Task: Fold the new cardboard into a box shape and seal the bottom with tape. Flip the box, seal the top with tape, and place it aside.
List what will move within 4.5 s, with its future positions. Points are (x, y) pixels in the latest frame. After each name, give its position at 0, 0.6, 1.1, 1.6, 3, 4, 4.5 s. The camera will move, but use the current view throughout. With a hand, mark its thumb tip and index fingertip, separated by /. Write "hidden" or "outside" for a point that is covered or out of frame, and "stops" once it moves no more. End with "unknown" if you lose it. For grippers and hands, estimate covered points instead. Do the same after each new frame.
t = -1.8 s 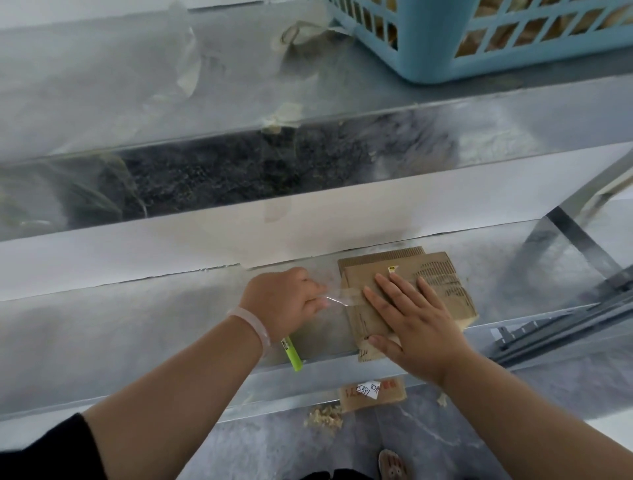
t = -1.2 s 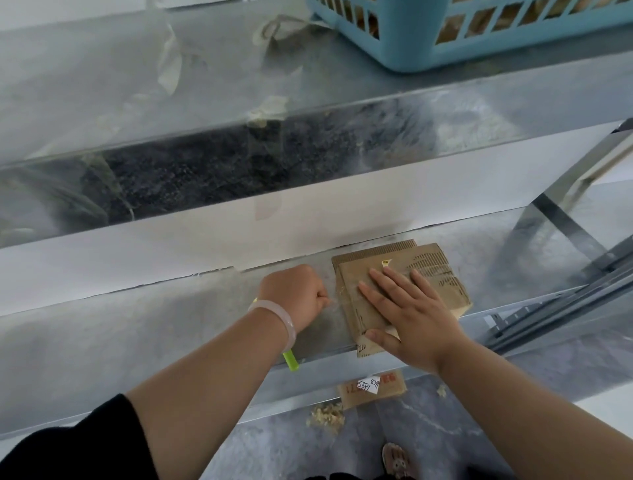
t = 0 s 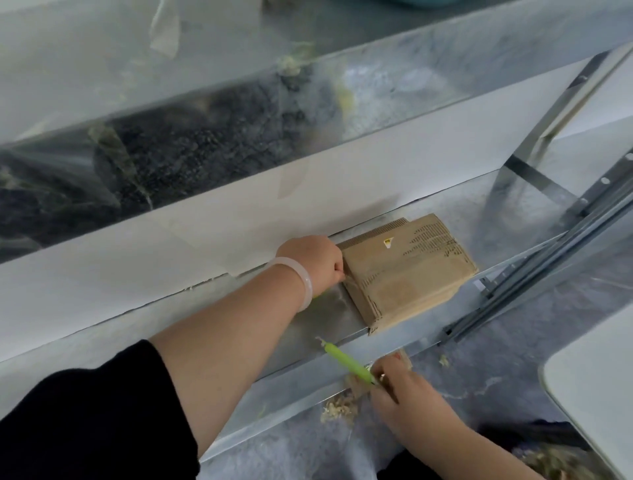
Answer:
green utility knife: (347, 361) (363, 308) (366, 306) (360, 303) (345, 293) (484, 235) (467, 228)
left hand: (343, 267)/(336, 276) (338, 277)/(332, 283) (333, 282)/(330, 286) (331, 282)/(329, 286) (331, 277)/(327, 282) (282, 327)/(289, 311) (296, 332)/(287, 299)
right hand: (369, 381)/(373, 380) (381, 333)/(370, 319) (374, 330)/(364, 292) (368, 325)/(361, 292) (364, 332)/(354, 284) (508, 257)/(492, 238) (469, 249)/(459, 221)

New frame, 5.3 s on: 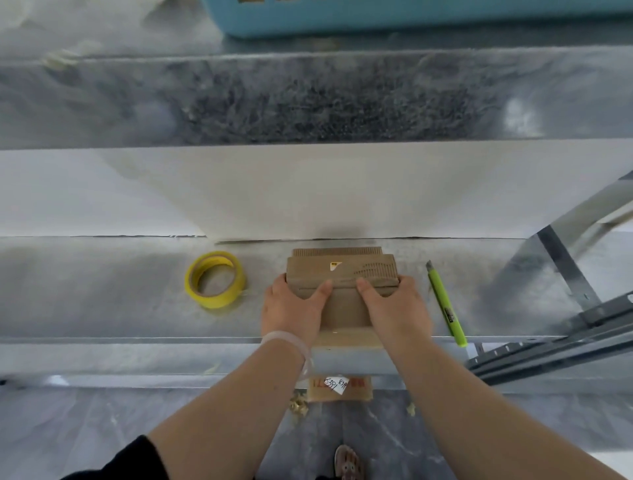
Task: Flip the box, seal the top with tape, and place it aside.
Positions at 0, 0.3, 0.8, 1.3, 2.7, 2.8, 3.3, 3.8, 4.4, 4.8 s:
brown cardboard box: (342, 295) (343, 296) (344, 297) (340, 296) (337, 272) (343, 269) (345, 272) (345, 267) (323, 266) (328, 266)
left hand: (330, 278)/(301, 278) (290, 278)/(294, 278) (295, 280)/(305, 277) (301, 273)/(296, 272) (332, 335)/(291, 258) (326, 331)/(300, 261) (318, 309)/(297, 248) (316, 255)/(292, 243) (288, 248)/(286, 214) (255, 279)/(255, 257)
right hand: (361, 277)/(387, 282) (393, 280)/(379, 291) (392, 278)/(391, 277) (377, 274)/(374, 271) (357, 314)/(376, 271) (363, 317)/(384, 266) (372, 297)/(385, 256) (367, 245)/(378, 232) (359, 285)/(354, 246) (357, 284)/(351, 240)

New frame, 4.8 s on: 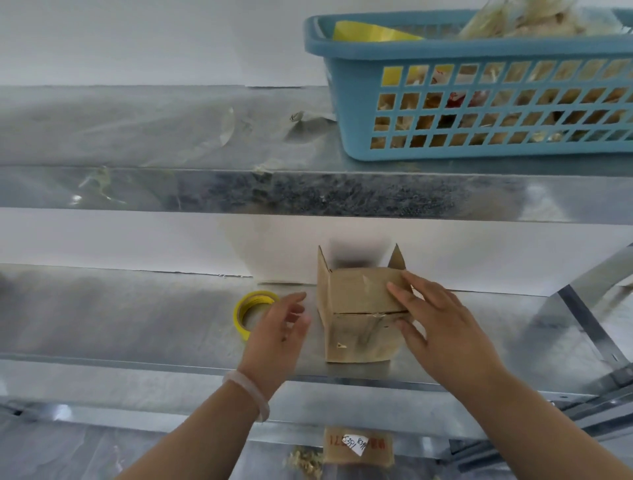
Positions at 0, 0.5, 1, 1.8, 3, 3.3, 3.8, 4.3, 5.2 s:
yellow tape roll: (256, 314) (265, 306) (305, 300) (300, 318) (288, 313) (289, 310) (305, 318) (305, 317) (300, 321)
left hand: (306, 316)/(308, 296) (270, 327)/(271, 318) (307, 323)/(315, 299) (326, 337)/(302, 308) (311, 313)/(306, 305) (311, 307)/(306, 301) (326, 314)/(318, 310) (327, 313)/(319, 309) (311, 320)/(311, 299)
right hand: (397, 326)/(392, 287) (362, 321)/(353, 287) (347, 308)/(336, 303) (387, 301)/(392, 312) (449, 314)/(448, 323) (451, 307)/(448, 314) (404, 321)/(404, 318) (397, 308)/(388, 285) (334, 316)/(324, 288)

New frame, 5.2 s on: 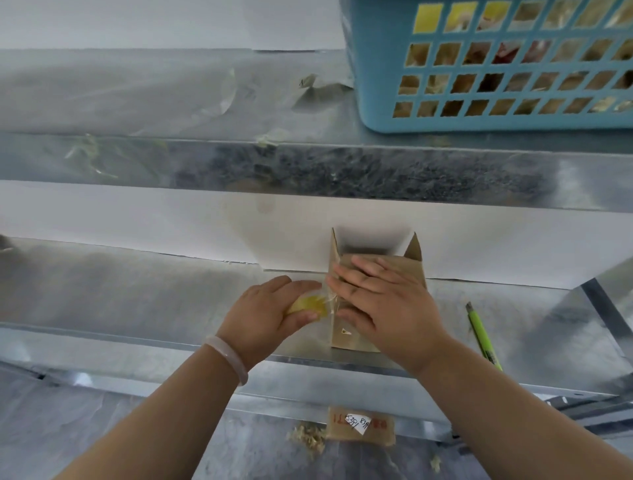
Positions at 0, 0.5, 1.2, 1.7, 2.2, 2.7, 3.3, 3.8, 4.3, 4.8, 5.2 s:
brown cardboard box: (374, 297) (371, 298) (373, 300) (381, 304) (381, 304) (381, 304) (381, 304) (381, 304) (381, 304) (391, 304) (391, 303)
yellow tape roll: (307, 307) (293, 301) (294, 305) (306, 310) (302, 313) (300, 319) (298, 308) (266, 296) (253, 314) stops
green utility knife: (483, 336) (483, 336) (483, 336) (483, 336) (475, 334) (321, 325) (345, 337) (471, 338) (490, 364) stops
left hand: (318, 307)/(318, 285) (318, 312)/(312, 283) (315, 305)/(313, 291) (331, 303)/(326, 310) (320, 310)/(323, 304) (315, 311)/(315, 313) (312, 292)/(308, 294) (278, 312)/(285, 302) (309, 299)/(307, 271) (388, 303)/(376, 263) (389, 299)/(340, 254)
right hand: (342, 303)/(333, 274) (342, 304)/(333, 276) (340, 308)/(332, 277) (480, 323)/(500, 314) (487, 376)/(479, 365) (337, 377)/(337, 317) (366, 393)/(361, 330) (503, 364)/(506, 330) (489, 323)/(496, 302) (406, 308)/(414, 273) (435, 295)/(448, 269)

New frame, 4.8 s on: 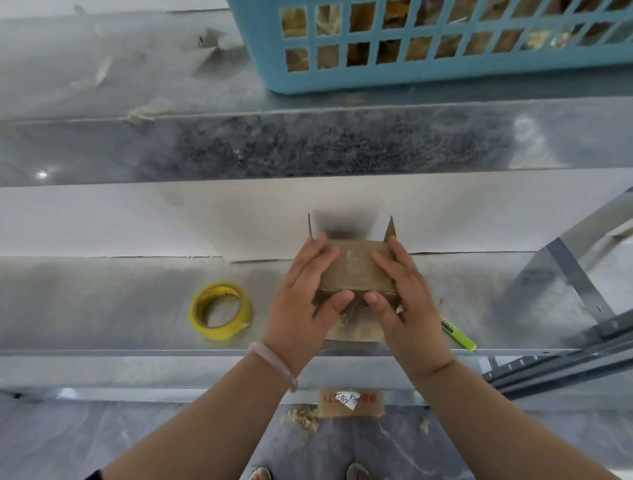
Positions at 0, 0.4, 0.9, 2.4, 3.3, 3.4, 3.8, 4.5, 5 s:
brown cardboard box: (354, 287) (353, 286) (355, 286) (351, 290) (347, 291) (341, 290) (326, 290) stops
yellow tape roll: (221, 310) (221, 310) (221, 310) (221, 310) (221, 310) (221, 310) (221, 310) (224, 296) (235, 272)
left hand: (349, 287)/(335, 246) (347, 284)/(292, 241) (333, 269)/(309, 239) (304, 286)/(274, 253) (306, 304)/(302, 276) (296, 303)/(295, 286) (281, 312)/(283, 282) (216, 322)/(226, 298) (237, 307)/(250, 280)
right hand: (368, 290)/(374, 253) (397, 273)/(410, 245) (379, 273)/(376, 261) (386, 310)/(372, 267) (418, 310)/(402, 288) (387, 310)/(386, 271) (356, 320)/(341, 278) (292, 320)/(287, 276) (277, 286)/(274, 279)

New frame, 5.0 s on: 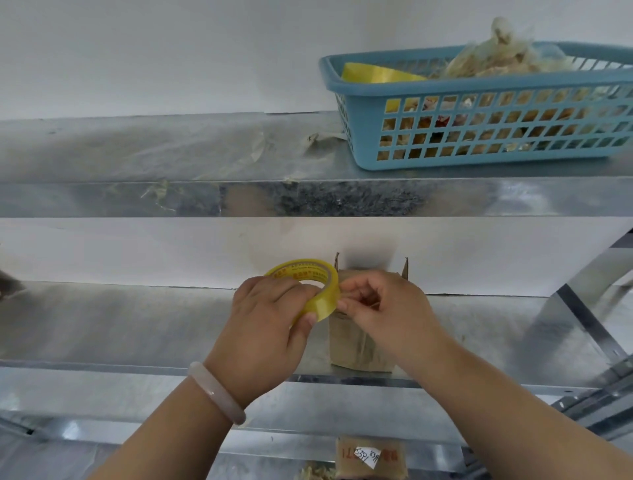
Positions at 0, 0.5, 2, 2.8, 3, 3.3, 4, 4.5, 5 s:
yellow tape roll: (305, 288) (313, 287) (304, 307) hidden hidden hidden (317, 312) (312, 311) (311, 313)
left hand: (310, 312)/(316, 294) (334, 303)/(325, 275) (319, 306)/(302, 305) (326, 308)/(338, 289) (326, 309)/(338, 290) (327, 311)/(338, 292) (329, 309)/(332, 292) (324, 308)/(327, 292) (327, 320)/(322, 300)
right hand: (336, 299)/(337, 292) (368, 283)/(373, 289) (456, 316)/(451, 319) (412, 336)/(412, 328) (428, 307)/(428, 296) (369, 313)/(365, 294) (341, 313)/(334, 296) (347, 308)/(339, 295) (347, 309)/(340, 297)

